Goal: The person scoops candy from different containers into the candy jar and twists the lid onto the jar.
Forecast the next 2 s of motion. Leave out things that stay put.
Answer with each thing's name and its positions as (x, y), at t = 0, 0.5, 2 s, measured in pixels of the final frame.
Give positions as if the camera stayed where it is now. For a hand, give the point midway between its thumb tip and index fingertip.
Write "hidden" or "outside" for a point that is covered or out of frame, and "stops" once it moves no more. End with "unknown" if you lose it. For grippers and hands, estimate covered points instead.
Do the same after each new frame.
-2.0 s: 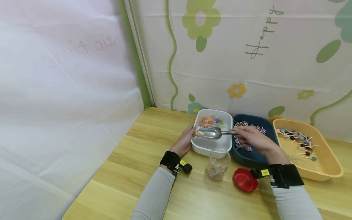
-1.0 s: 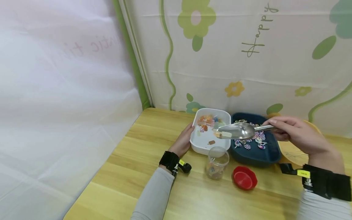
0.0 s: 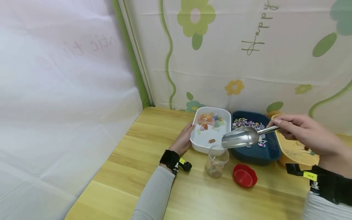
metal scoop: (247, 136) (226, 127) hidden
right hand: (275, 124) (244, 121) unknown

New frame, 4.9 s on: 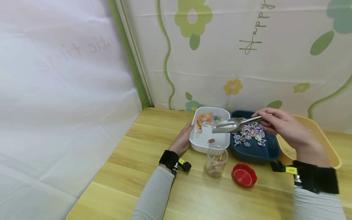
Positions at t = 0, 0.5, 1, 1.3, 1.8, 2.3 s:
metal scoop: (233, 125) (218, 130) (208, 128) (208, 129) (209, 129) hidden
right hand: (260, 116) (234, 124) (225, 129) (227, 128) (230, 127) unknown

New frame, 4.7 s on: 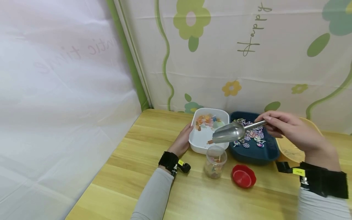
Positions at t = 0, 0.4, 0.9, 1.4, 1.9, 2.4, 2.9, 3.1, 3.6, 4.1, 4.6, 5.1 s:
metal scoop: (235, 131) (221, 128) (217, 127) (208, 127) (207, 131) (208, 131) (209, 130) (209, 129) (210, 128) (216, 124) (241, 127) (245, 140)
right hand: (264, 121) (239, 122) (232, 123) (224, 127) (226, 130) (228, 129) (229, 128) (230, 127) (230, 127) (239, 124) (273, 119) (277, 123)

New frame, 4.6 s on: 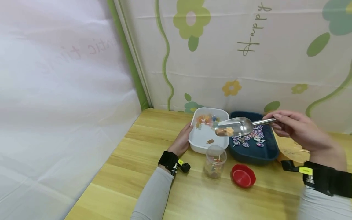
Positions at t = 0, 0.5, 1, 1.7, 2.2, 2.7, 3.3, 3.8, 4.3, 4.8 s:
metal scoop: (241, 126) (245, 140) (241, 131) (224, 128) (220, 127) (215, 123) (208, 133) (208, 136) (211, 127) (218, 118)
right hand: (273, 119) (277, 123) (272, 118) (239, 118) (231, 123) (226, 128) (225, 134) (227, 133) (232, 126) (242, 120)

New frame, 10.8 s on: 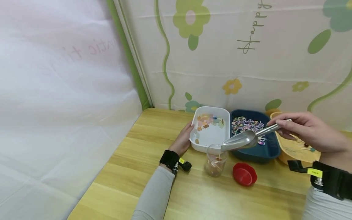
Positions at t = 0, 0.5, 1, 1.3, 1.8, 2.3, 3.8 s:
metal scoop: (246, 139) (242, 131) (221, 134) (210, 133) (209, 132) (208, 127) hidden
right hand: (279, 122) (272, 118) (238, 124) (228, 129) (225, 130) (224, 127) unknown

